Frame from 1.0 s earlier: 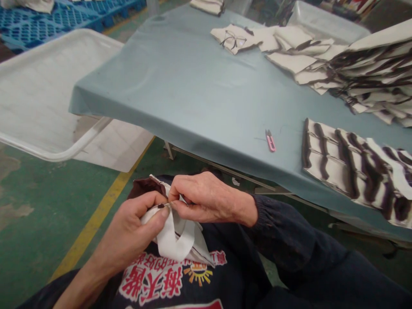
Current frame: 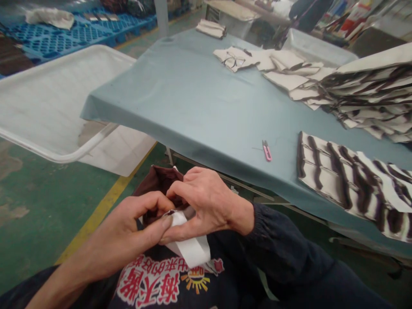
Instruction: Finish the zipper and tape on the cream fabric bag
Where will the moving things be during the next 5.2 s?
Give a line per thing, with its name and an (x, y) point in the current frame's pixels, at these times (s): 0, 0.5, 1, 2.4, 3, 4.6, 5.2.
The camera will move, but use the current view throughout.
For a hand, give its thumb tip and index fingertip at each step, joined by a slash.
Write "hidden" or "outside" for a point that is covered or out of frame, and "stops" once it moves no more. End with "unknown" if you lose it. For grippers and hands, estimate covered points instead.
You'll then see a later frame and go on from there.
cream fabric bag with brown lining and white strap: (175, 220) (179, 219) (186, 225) (178, 231) (179, 234) (175, 216) (182, 231)
left hand: (169, 215)/(170, 228) (172, 212)/(179, 217) (156, 221)/(184, 212) (165, 211)/(162, 228) (172, 232)/(160, 258) (143, 188)/(146, 189) (174, 196)/(180, 211)
right hand: (150, 240)/(175, 208) (174, 220)/(184, 217) (183, 229)/(188, 220) (184, 221)/(179, 229) (187, 244)/(190, 252) (183, 214)/(195, 203) (177, 224)/(197, 211)

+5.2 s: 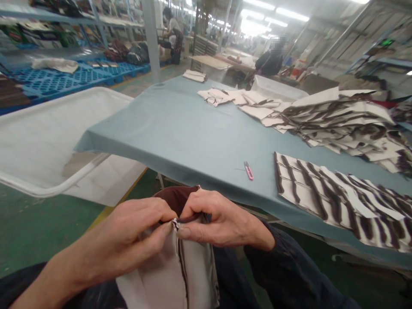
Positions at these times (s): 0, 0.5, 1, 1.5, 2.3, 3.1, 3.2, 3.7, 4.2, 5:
cream fabric bag with brown lining and white strap: (171, 255) (168, 252) (168, 252) (168, 260) (161, 262) (164, 261) (163, 261) (165, 264) (166, 258) (165, 265)
left hand: (164, 221)/(169, 235) (168, 214)/(166, 235) (169, 214)/(164, 238) (168, 225)/(165, 244) (164, 219)/(158, 236) (166, 224)/(162, 244) (166, 226)/(160, 246) (172, 222)/(161, 242) (168, 257)/(157, 287) (166, 231)/(170, 244)
right hand: (165, 245)/(184, 234) (178, 222)/(178, 218) (181, 218)/(181, 220) (177, 225)/(186, 229) (167, 224)/(176, 223) (172, 222)/(176, 226) (171, 225)/(177, 229) (183, 215)/(183, 229) (202, 202)/(195, 210) (182, 225)/(179, 233)

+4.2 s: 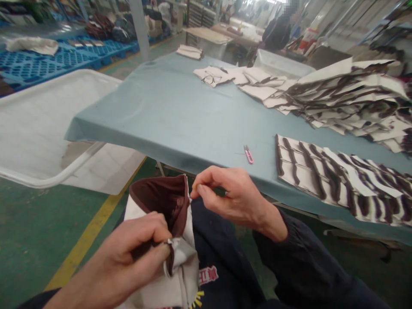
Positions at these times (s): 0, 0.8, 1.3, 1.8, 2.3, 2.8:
cream fabric bag with brown lining and white strap: (164, 242) (162, 249) (160, 233) (148, 246) (144, 252) (156, 251)
left hand: (165, 241)/(155, 268) (163, 216)/(167, 228) (162, 197)/(148, 209) (165, 198)/(148, 226) (163, 206)/(146, 224) (154, 215)/(158, 229)
right hand: (198, 187)/(191, 195) (178, 211)/(175, 218) (169, 201)/(172, 196) (143, 233)/(172, 207) (145, 225)/(170, 212) (160, 221)/(172, 216)

